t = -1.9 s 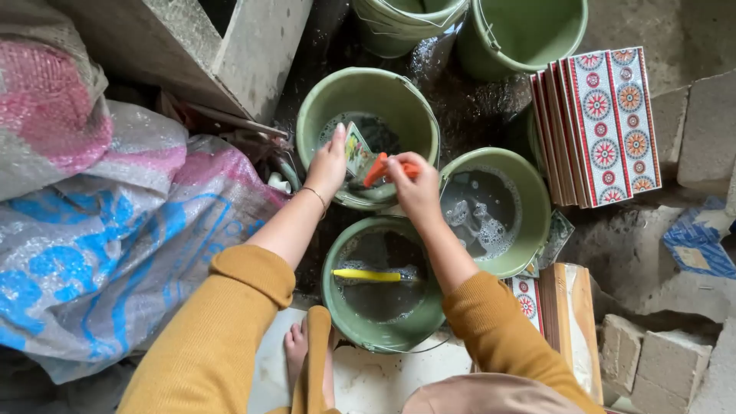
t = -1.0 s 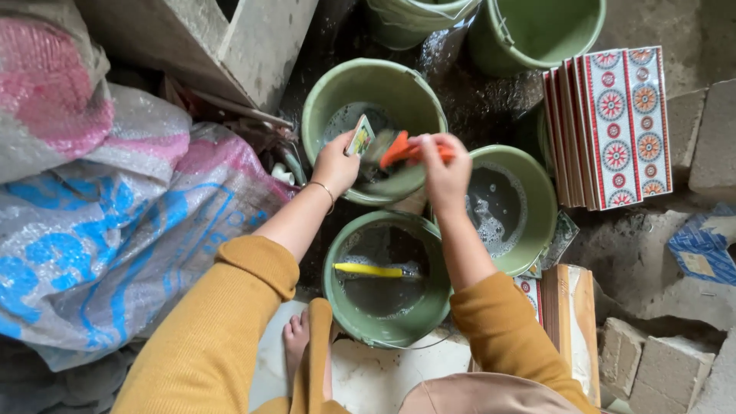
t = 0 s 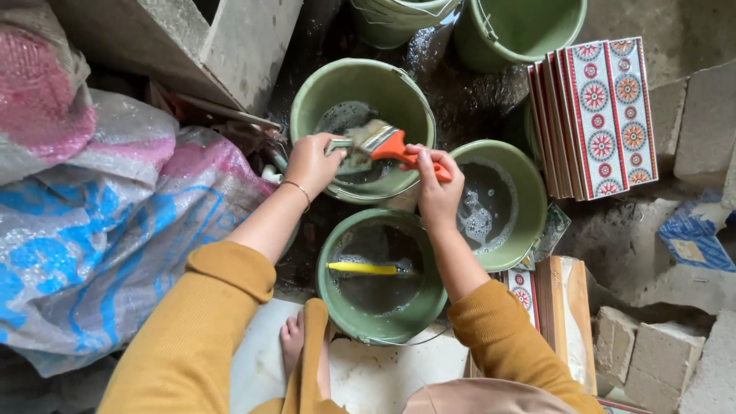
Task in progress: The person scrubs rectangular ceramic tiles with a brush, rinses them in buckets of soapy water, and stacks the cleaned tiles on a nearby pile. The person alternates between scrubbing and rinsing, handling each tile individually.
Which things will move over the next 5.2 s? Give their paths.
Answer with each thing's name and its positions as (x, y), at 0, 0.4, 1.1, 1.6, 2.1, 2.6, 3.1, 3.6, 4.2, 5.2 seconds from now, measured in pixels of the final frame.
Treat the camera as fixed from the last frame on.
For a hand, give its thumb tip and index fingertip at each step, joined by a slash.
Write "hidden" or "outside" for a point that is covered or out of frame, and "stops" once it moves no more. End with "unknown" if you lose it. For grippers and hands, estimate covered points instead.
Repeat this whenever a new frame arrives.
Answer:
small green fruit-patterned ceramic tile: (344, 145) (353, 140) (345, 141) (349, 152) (340, 152) (337, 142) (331, 137) (347, 141) (338, 137) (342, 142)
orange-handled paintbrush: (392, 147) (405, 140) (396, 139) (392, 160) (365, 150) (371, 134) (364, 135) (392, 146) (375, 135) (388, 121)
left hand: (339, 153)/(341, 141) (337, 148)/(346, 137) (320, 128)/(323, 124) (337, 157)/(349, 169) (336, 152)/(317, 115) (318, 122)/(322, 115) (312, 107)/(325, 131) (318, 108)/(329, 129) (334, 123)/(333, 129) (336, 152)/(344, 133)
right hand: (422, 149)/(413, 158) (421, 146)/(417, 148) (411, 143)/(404, 148) (410, 156)/(406, 148) (370, 166)/(364, 150) (394, 128)/(391, 120) (399, 124)/(397, 120) (411, 137)/(410, 134) (402, 128)/(405, 122) (428, 110)/(430, 104)

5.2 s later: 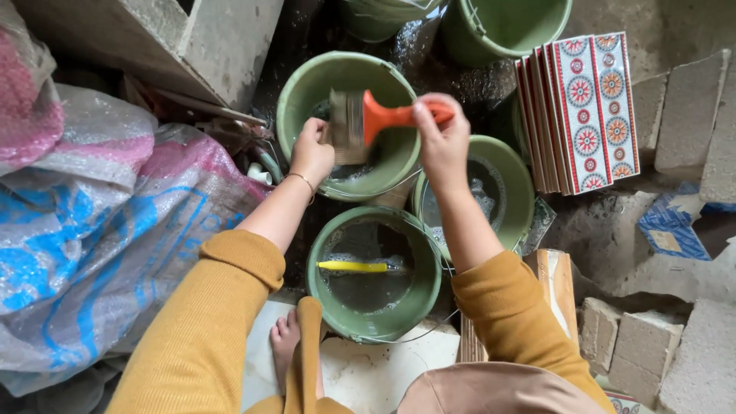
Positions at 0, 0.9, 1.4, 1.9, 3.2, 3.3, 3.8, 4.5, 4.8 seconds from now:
small green fruit-patterned ceramic tile: (330, 138) (334, 148) (347, 142) (343, 123) (334, 145) (345, 148) (346, 145) (339, 139) (334, 127)
orange-handled paintbrush: (377, 117) (379, 145) (376, 138) (371, 156) (383, 133) (393, 140) (368, 134) (392, 136) (353, 170)
left hand: (324, 148)/(332, 129) (309, 144)/(326, 139) (328, 138)/(338, 128) (357, 142)/(351, 121) (326, 154)/(331, 145) (324, 157)/(336, 146) (323, 154)/(339, 145) (318, 136)/(316, 120) (303, 122)/(303, 113)
right hand: (418, 106)/(419, 99) (410, 139)/(410, 135) (381, 148)/(385, 142) (382, 151)/(383, 148) (424, 127)/(426, 125) (404, 140)/(407, 137) (371, 155)/(371, 147) (402, 150)/(402, 144) (371, 193)/(367, 188)

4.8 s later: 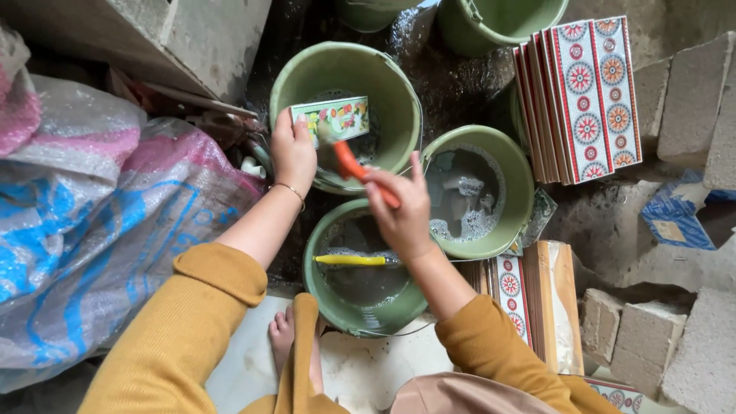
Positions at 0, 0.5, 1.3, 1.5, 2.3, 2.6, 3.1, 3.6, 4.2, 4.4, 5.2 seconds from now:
small green fruit-patterned ceramic tile: (330, 120) (327, 122) (384, 117) (384, 121) (362, 117) (348, 139) (345, 130) (342, 139) (330, 148) (340, 147) (328, 125)
orange-handled paintbrush: (348, 162) (400, 138) (427, 110) (457, 99) (400, 129) (362, 148) (392, 118) (408, 111) (376, 144) (384, 145) (411, 130)
left hand: (299, 115)/(299, 106) (285, 109)/(286, 103) (359, 110)/(370, 105) (355, 113)/(352, 113) (352, 132)/(355, 119) (338, 148)/(346, 138) (334, 145)/(338, 136) (330, 144)/(335, 131) (321, 156)/(332, 145) (326, 156)/(337, 144) (305, 119)/(307, 105)
right hand: (367, 185)/(363, 180) (414, 153)/(411, 149) (463, 131)/(460, 124) (493, 133)/(490, 125) (428, 142)/(427, 136) (365, 160)/(366, 151) (426, 124)/(424, 123) (460, 115)/(456, 114) (429, 138)/(424, 138) (424, 137)/(419, 138) (444, 142)/(443, 138)

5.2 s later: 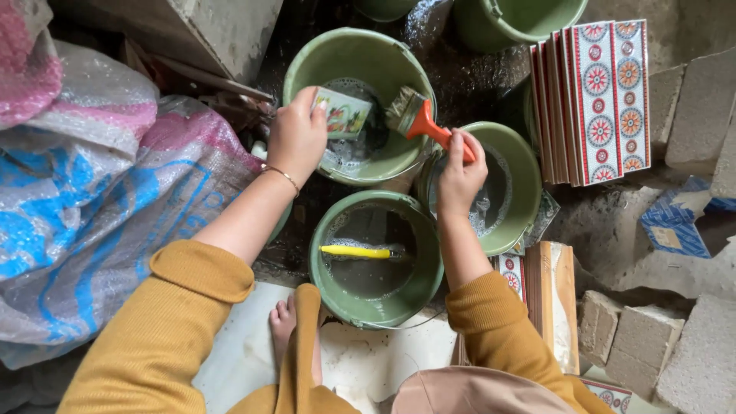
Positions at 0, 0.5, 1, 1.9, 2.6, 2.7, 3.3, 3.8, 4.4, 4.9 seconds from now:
small green fruit-patterned ceramic tile: (340, 114) (345, 130) (333, 127) (345, 134) (336, 119) (334, 117) (330, 124) (337, 124) (367, 149) (383, 237)
orange-handled paintbrush: (424, 123) (374, 143) (367, 140) (389, 142) (366, 139) (367, 146) (354, 140) (376, 125) (405, 137) (405, 137)
yellow-handled paintbrush: (373, 253) (373, 253) (373, 253) (373, 253) (373, 253) (373, 253) (373, 253) (373, 253) (373, 253) (397, 242)
left hand: (318, 106)/(320, 92) (336, 122)/(343, 119) (325, 112)/(329, 125) (344, 138)/(333, 136) (328, 111)/(336, 104) (327, 113)/(334, 106) (320, 120)/(323, 112) (323, 127)/(334, 114) (350, 144)/(365, 129) (370, 220)/(375, 208)
right hand: (458, 137)/(457, 133) (403, 153)/(400, 147) (409, 142)/(405, 138) (420, 155)/(416, 149) (406, 158)/(398, 158) (399, 156)/(392, 155) (350, 155)/(351, 151) (401, 120)/(395, 120) (415, 222)/(410, 211) (398, 263)/(402, 244)

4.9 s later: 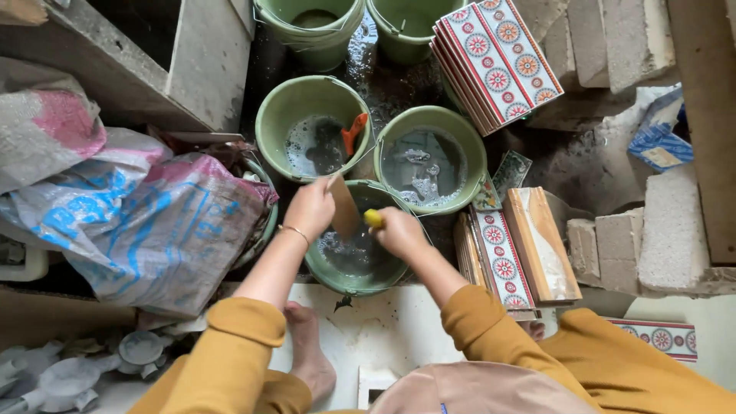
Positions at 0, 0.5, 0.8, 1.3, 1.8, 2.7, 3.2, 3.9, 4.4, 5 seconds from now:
small green fruit-patterned ceramic tile: (343, 207) (349, 217) (347, 217) (344, 215) (350, 210) (347, 220) (353, 212) (352, 205) (349, 191) (353, 194)
yellow-handled paintbrush: (373, 220) (382, 226) (369, 209) (357, 202) (347, 229) (357, 215) (371, 209) (369, 222) (360, 196) (363, 178)
left hand: (325, 194)/(332, 188) (341, 223)/(340, 225) (346, 233)/(347, 232) (346, 224)/(343, 222) (342, 230)/(341, 225) (344, 224)/(344, 220) (325, 192)/(327, 190) (323, 184)/(360, 183) (323, 167)/(362, 166) (336, 170)/(370, 176)
right hand: (375, 233)/(375, 218) (377, 230)/(375, 227) (368, 207)/(368, 202) (355, 202)/(354, 199) (352, 245)/(347, 238) (355, 224)/(352, 218) (373, 212)/(372, 209) (364, 227)/(358, 221) (362, 217)/(359, 218) (368, 203)/(359, 199)

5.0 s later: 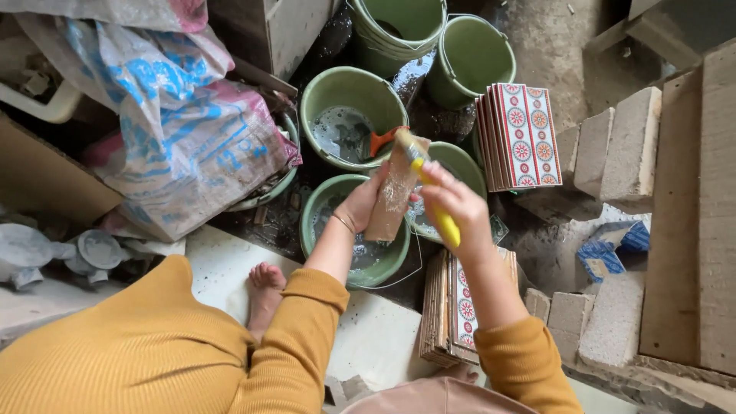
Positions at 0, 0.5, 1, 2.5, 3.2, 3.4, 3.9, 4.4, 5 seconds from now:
small green fruit-patterned ceramic tile: (394, 187) (378, 179) (407, 181) (380, 167) (393, 179) (385, 175) (399, 191) (404, 185) (397, 195)
yellow-handled paintbrush: (424, 175) (385, 259) (426, 188) (375, 248) (407, 197) (404, 239) (413, 181) (417, 174) (443, 180)
left hand: (392, 159)/(415, 179) (359, 153)/(394, 167) (397, 153)/(418, 160) (366, 136)/(395, 145) (393, 153)/(400, 159) (382, 157)/(384, 157) (387, 159)/(411, 168) (392, 157)/(411, 168) (405, 164)/(406, 148)
right hand: (424, 197)/(420, 191) (391, 281)/(386, 283) (424, 205)/(416, 202) (380, 262)/(374, 258) (409, 220)/(401, 214) (412, 258)/(403, 251) (414, 198)/(403, 191) (418, 190)/(407, 183) (442, 206)/(435, 197)

